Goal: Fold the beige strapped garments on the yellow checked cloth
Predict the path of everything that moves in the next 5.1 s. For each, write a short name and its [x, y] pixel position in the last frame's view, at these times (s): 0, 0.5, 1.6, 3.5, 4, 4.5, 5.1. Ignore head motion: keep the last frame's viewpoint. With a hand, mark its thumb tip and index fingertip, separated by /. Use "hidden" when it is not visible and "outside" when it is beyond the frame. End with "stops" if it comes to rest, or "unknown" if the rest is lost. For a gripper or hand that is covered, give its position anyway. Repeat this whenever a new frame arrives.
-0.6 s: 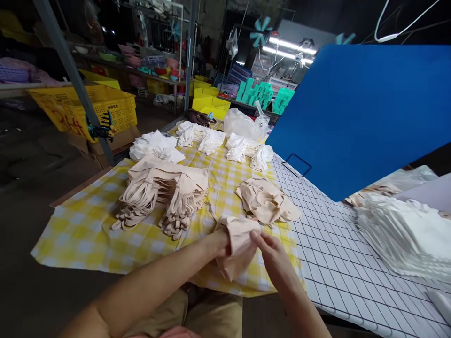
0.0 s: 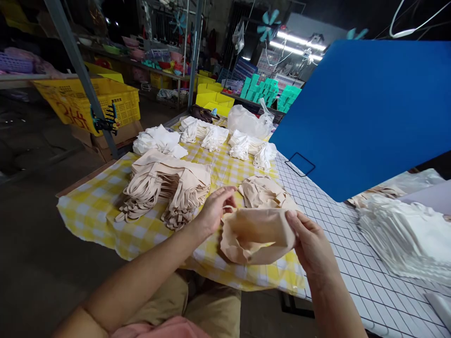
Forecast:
beige strapped garment: [257, 233] [249, 249] [250, 215] [283, 260] hidden [253, 289] [239, 240]
left hand: [237, 189]/[241, 189] [275, 214]/[252, 212] [245, 181]/[225, 186] [211, 225]/[199, 226] unknown
right hand: [285, 211]/[279, 217] [275, 224]/[269, 221] [288, 217]/[291, 221] unknown

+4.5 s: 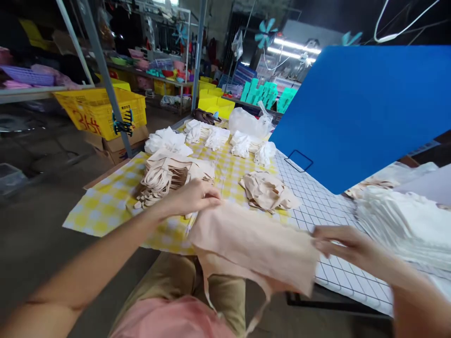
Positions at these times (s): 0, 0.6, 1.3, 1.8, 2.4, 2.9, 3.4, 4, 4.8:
beige strapped garment: [252, 246] [242, 225] [243, 226] [239, 225] [237, 218] [237, 219] [236, 218] [242, 220] [240, 218]
left hand: [220, 203]/[219, 207] [221, 201]/[223, 187] [215, 225]/[217, 214] [215, 199]/[213, 201] [257, 236]/[259, 222] [274, 268]/[273, 238] [264, 274]/[271, 238] [311, 276]/[306, 288] [254, 234]/[253, 234]

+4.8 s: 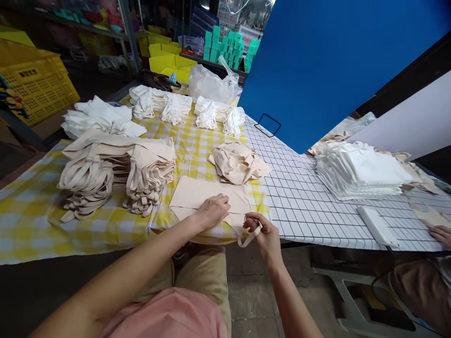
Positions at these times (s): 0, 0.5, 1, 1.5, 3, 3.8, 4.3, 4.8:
left hand: [226, 213]/[226, 212] [227, 207]/[229, 208] [229, 206]/[229, 207] [229, 205]/[228, 208] [224, 218]/[230, 211] [182, 232]/[194, 221] [187, 236]/[195, 222] [188, 235]/[194, 222]
right hand: [248, 219]/[245, 217] [236, 206]/[235, 208] [229, 202]/[226, 204] [228, 202]/[226, 204] [246, 249]/[246, 246] [176, 253]/[177, 265] [234, 255]/[226, 255] [223, 214]/[222, 221]

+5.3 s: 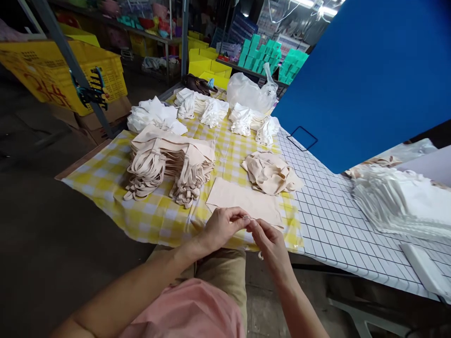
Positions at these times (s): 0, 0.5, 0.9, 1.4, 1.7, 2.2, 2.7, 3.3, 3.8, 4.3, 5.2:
beige strapped garment: [245, 204] [245, 204] [246, 205] [247, 205] [247, 204] [247, 202] [248, 201] [248, 202] [245, 206] [244, 208] [252, 221]
left hand: [253, 220]/[253, 223] [243, 216]/[238, 220] [234, 222]/[231, 230] [230, 212]/[233, 211] [230, 208]/[230, 209] [232, 204]/[233, 206] [232, 204]/[231, 206] [227, 206]/[232, 208] [220, 186]/[221, 185] [218, 186]/[218, 186] [205, 206]/[223, 209]
right hand: [251, 221]/[248, 233] [247, 223]/[246, 237] [235, 228]/[236, 217] [243, 214]/[240, 218] [242, 208]/[239, 211] [240, 205]/[237, 208] [243, 205]/[238, 208] [240, 211]/[241, 205] [261, 233]/[258, 222] [272, 204]/[277, 206] [289, 242]/[289, 241]

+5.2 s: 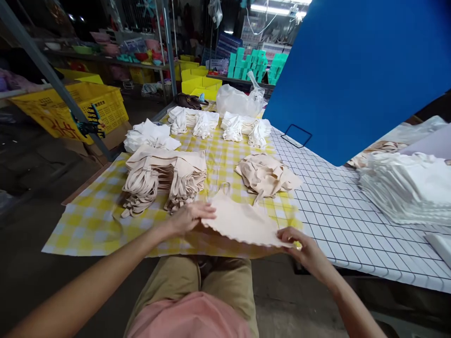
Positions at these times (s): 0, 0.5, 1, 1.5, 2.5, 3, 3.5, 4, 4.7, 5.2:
beige strapped garment: [245, 225] [242, 235] [250, 256] [263, 260] [238, 226] [241, 218] [244, 215] [290, 141] [260, 56] [84, 34]
left hand: [198, 215]/[216, 216] [198, 237]/[215, 228] [212, 218]/[219, 222] [238, 296]/[243, 253] [213, 208]/[213, 213] [211, 200]/[209, 203] [213, 191]/[214, 194] [224, 134]/[217, 144] [187, 74]/[188, 88] [92, 74]/[102, 93]
right hand: [286, 244]/[287, 243] [287, 264]/[280, 264] [301, 251]/[306, 253] [289, 216]/[297, 223] [277, 201]/[281, 208] [274, 210]/[278, 216] [272, 203]/[276, 211] [339, 146]/[337, 158] [347, 67]/[338, 92] [230, 76]/[237, 101]

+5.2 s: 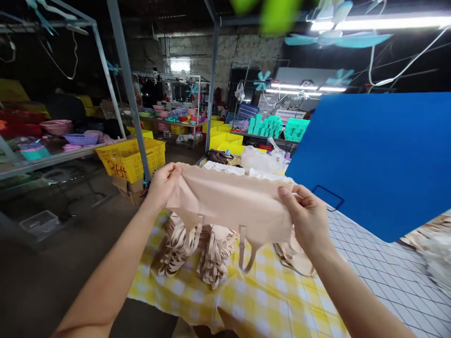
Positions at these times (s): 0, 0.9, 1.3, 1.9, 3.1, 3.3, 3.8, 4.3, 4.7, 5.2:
beige strapped garment: [229, 204] [210, 212] stops
beige strapped garment: hidden hidden [294, 235] [312, 238] [278, 280] [283, 276] [287, 272] [280, 269] [279, 277] [301, 300]
left hand: [182, 169]/[181, 176] [185, 199]/[183, 199] [214, 207]/[212, 201] [321, 281]/[328, 251] [260, 272]/[261, 274] [276, 270]/[267, 267] [276, 247]/[272, 248] [290, 250]/[289, 249] [312, 262]/[310, 273] [305, 293]/[307, 296]
right hand: [281, 189]/[282, 198] [233, 213]/[233, 215] [299, 235]/[293, 225] [340, 228]/[337, 231] [293, 284]/[292, 283] [271, 282]/[271, 284] [330, 254]/[323, 266] [303, 262]/[294, 273] [286, 271]/[286, 264] [319, 272]/[316, 295]

